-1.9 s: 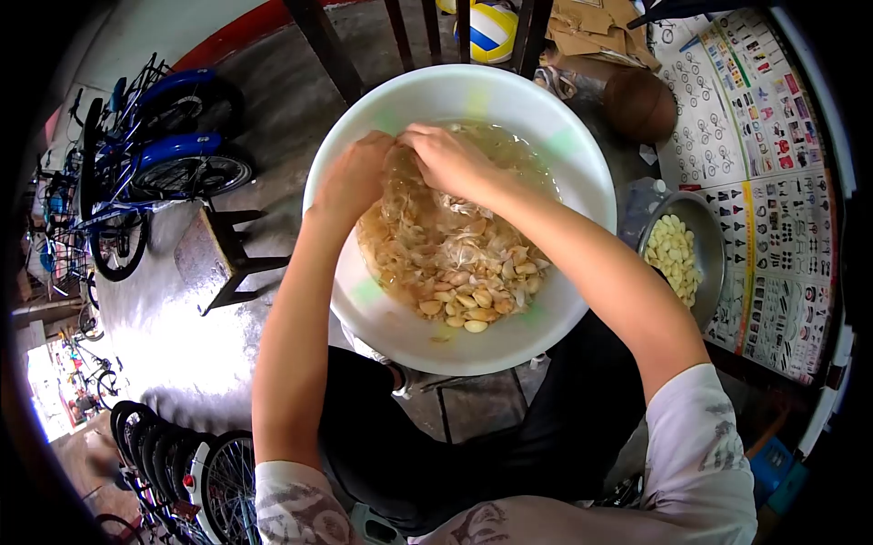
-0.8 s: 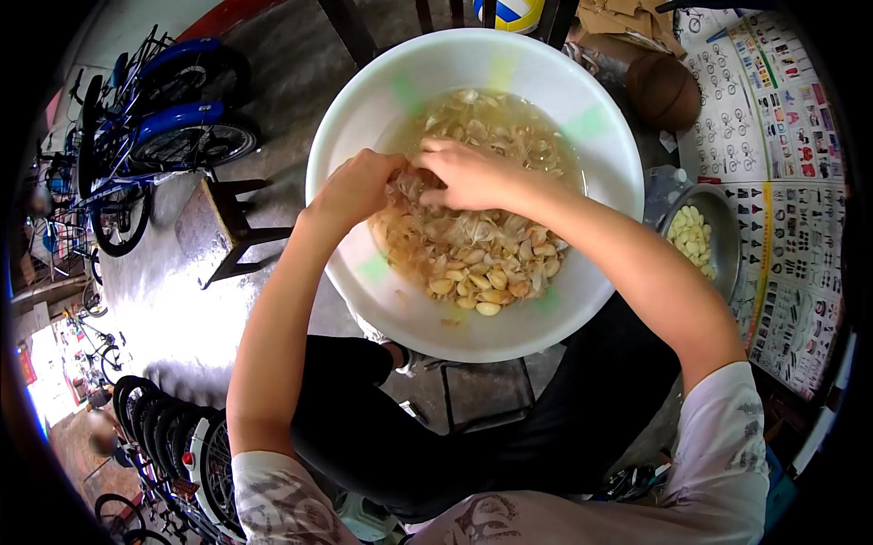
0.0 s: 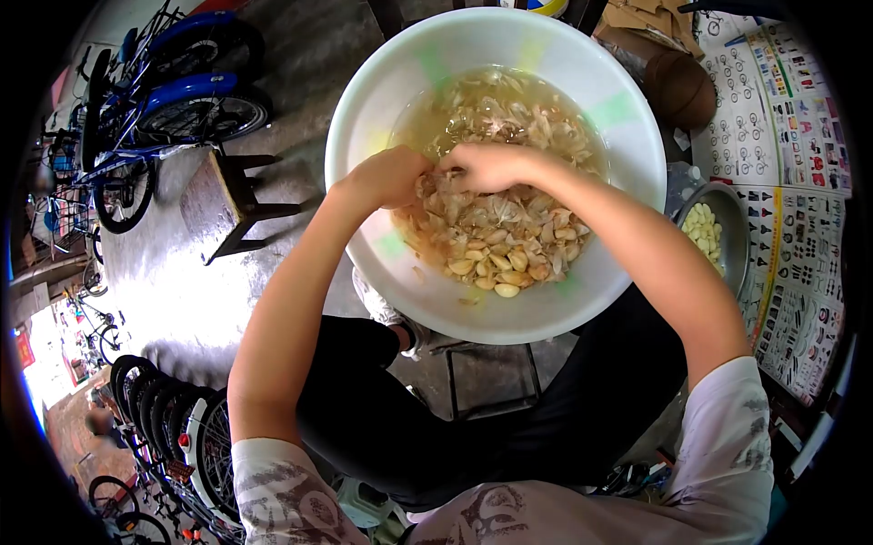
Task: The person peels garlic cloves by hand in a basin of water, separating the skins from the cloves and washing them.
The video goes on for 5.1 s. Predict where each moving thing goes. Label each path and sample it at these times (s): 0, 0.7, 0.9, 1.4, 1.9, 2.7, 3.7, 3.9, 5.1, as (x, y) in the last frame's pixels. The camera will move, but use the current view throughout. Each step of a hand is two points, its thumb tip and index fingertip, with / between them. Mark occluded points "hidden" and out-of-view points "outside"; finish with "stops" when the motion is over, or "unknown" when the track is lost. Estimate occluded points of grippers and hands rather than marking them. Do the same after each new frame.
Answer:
left hand: (409, 207)/(424, 180) (418, 203)/(430, 186) (416, 185)/(435, 163) (427, 140)/(454, 113) (438, 120)/(449, 98) (450, 234)/(467, 188) (445, 163)/(446, 150) (444, 157)/(448, 135) (471, 163)/(490, 123)
right hand: (456, 189)/(434, 175) (469, 197)/(449, 188) (482, 163)/(460, 147) (539, 115)/(520, 96) (515, 121)/(496, 98) (494, 229)/(478, 197) (509, 115)/(506, 105) (514, 91)/(517, 80) (513, 155)/(484, 127)

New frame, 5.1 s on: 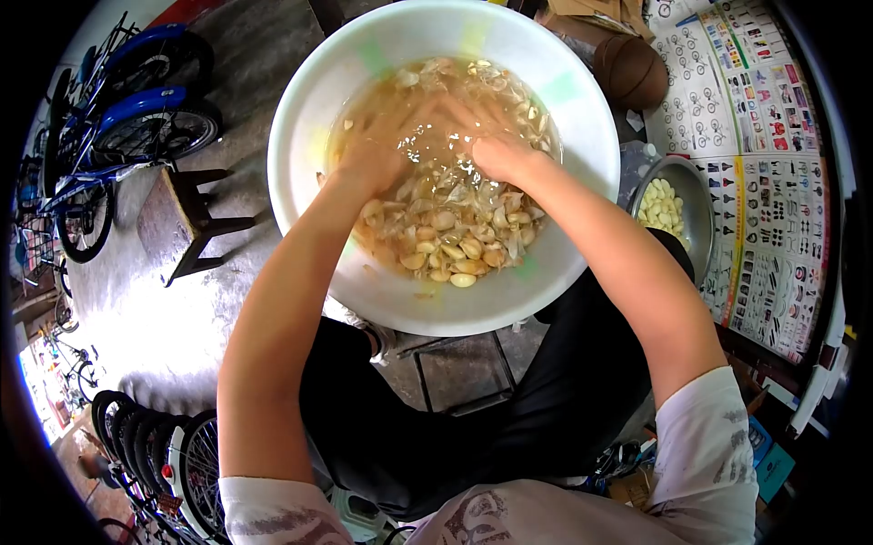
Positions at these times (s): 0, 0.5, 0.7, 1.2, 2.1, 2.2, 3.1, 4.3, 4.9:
wet garlic skins and cloves: (447, 198) (450, 190) (447, 188) (448, 186) (449, 189) (451, 190) (457, 188) (453, 184) (452, 177)
left hand: (416, 156)/(433, 114) (402, 126)/(420, 107) (402, 126)/(421, 100) (421, 127)/(431, 86) (428, 127)/(441, 80) (431, 126)/(439, 79) (379, 158)/(389, 120) (419, 162)/(416, 120) (433, 144)/(428, 105)
right hand: (460, 144)/(428, 119) (455, 123)/(436, 110) (447, 123)/(435, 110) (453, 126)/(445, 103) (453, 130)/(438, 89) (453, 129)/(439, 87) (442, 132)/(430, 87) (459, 132)/(441, 98) (460, 135)/(438, 99)

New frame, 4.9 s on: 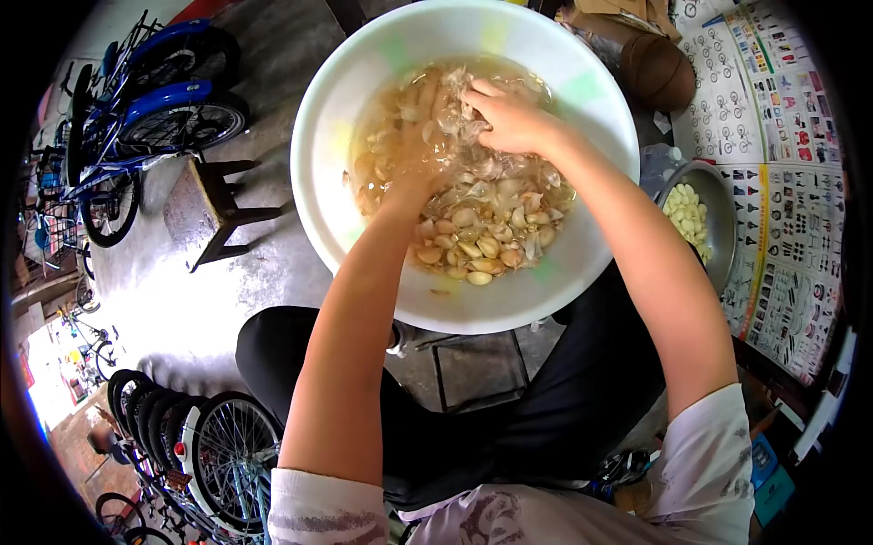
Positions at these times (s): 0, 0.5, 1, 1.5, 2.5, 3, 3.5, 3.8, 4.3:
garlic clove: hidden hidden hidden hidden (425, 129) (444, 116) (428, 114) (429, 120) (436, 94)
left hand: (455, 142)/(450, 104) (445, 126)/(432, 87) (444, 105)/(422, 74) (435, 95)/(426, 75) (414, 122)/(420, 98) (433, 121)/(439, 104) (435, 121)/(434, 107) (435, 138)/(428, 121) (435, 118)/(439, 89)
right hand: (482, 134)/(460, 97) (453, 153)/(453, 150) (430, 146)/(442, 147) (438, 158)/(444, 151) (485, 128)/(478, 123) (472, 127)/(464, 121) (448, 122)/(451, 110) (440, 118)/(435, 103) (442, 100)/(437, 90)

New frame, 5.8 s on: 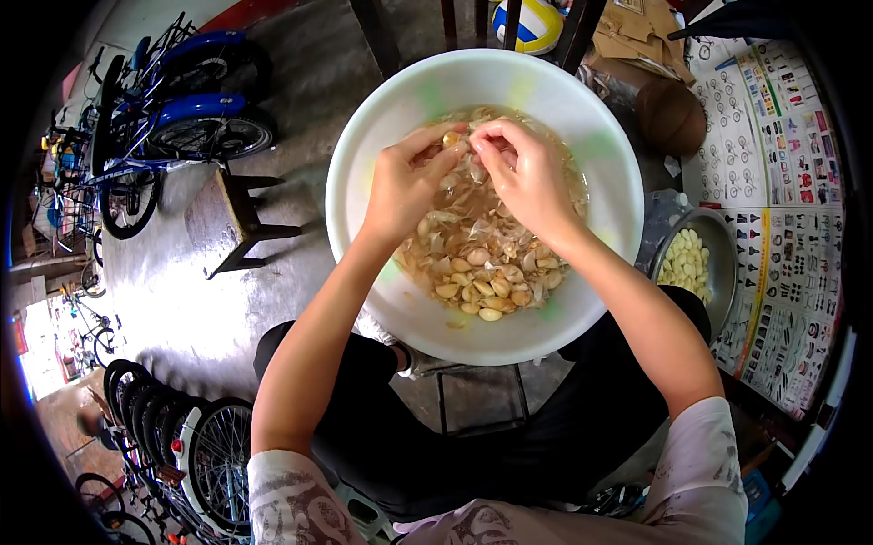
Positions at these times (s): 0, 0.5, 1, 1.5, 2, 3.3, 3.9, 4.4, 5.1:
garlic clove: (453, 140) (464, 153) (455, 140) (466, 139) (461, 137) (470, 148) (466, 149) (462, 136) (430, 131)
left hand: (461, 157)/(463, 133) (462, 170)/(466, 138) (465, 155)/(464, 133) (464, 148)/(474, 140) (454, 138)/(460, 126) (474, 150)/(479, 136) (465, 154)/(467, 143) (457, 142)/(456, 128) (435, 129)/(431, 119)
right hand: (473, 148)/(473, 139) (478, 148)/(475, 144) (477, 144)/(461, 125) (482, 141)/(482, 135) (479, 139)/(468, 119) (486, 148)/(494, 145) (482, 153)/(479, 144) (487, 148)/(482, 140) (486, 147)/(491, 138)

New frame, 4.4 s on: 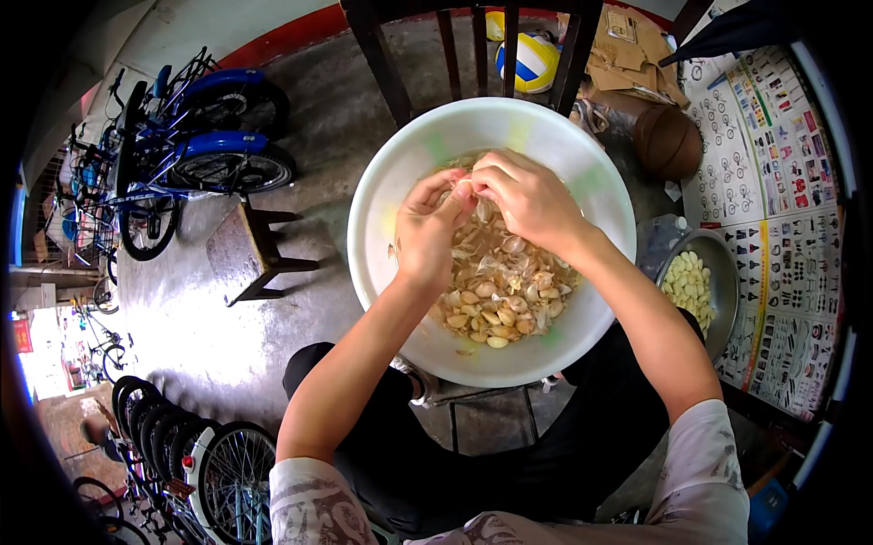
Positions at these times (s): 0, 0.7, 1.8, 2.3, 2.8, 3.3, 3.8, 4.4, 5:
garlic clove: (467, 181) (439, 177) hidden hidden hidden hidden hidden hidden hidden
garlic clove: hidden hidden hidden hidden hidden hidden (468, 186) (468, 186) (452, 176)
left hand: (463, 186)/(462, 174) (443, 176)/(440, 166) (449, 214)/(447, 190) (445, 196)/(471, 184) (425, 165)/(442, 158) (407, 177)/(427, 164) (455, 213)/(444, 184) (457, 185)/(463, 171) (441, 171)/(451, 170)
right hand: (488, 192)/(484, 185) (487, 190)/(491, 183) (536, 192)/(509, 187) (529, 189)/(511, 187) (431, 244)/(427, 232) (422, 237)/(420, 216) (460, 196)/(447, 187) (477, 181)/(461, 197) (494, 193)/(463, 174)

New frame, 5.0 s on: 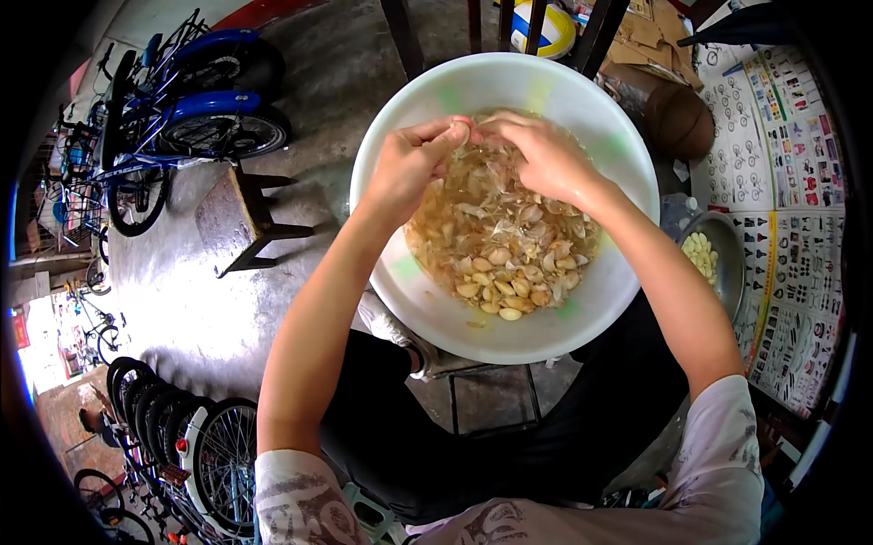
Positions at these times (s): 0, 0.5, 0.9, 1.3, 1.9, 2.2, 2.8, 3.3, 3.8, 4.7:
garlic clove: (471, 131) (475, 142) (484, 132) (485, 130) (470, 128) (463, 129) (453, 119) (482, 120) (476, 120) (469, 122)
left hand: (461, 124)/(470, 125) (485, 149)/(483, 147) (487, 147)/(491, 131) (470, 131)/(473, 119) (459, 116)/(459, 121) (458, 121)/(457, 123) (454, 114)/(453, 116) (472, 125)/(467, 122) (476, 135)/(469, 121) (467, 127)/(474, 123)
right hand: (515, 152)/(483, 131) (494, 137)/(476, 132) (493, 137)/(482, 124) (488, 131)/(479, 123) (479, 132)/(474, 123) (478, 130)/(464, 113) (481, 131)/(472, 115) (486, 129)/(478, 115) (493, 124)/(490, 114) (491, 123)/(487, 115)

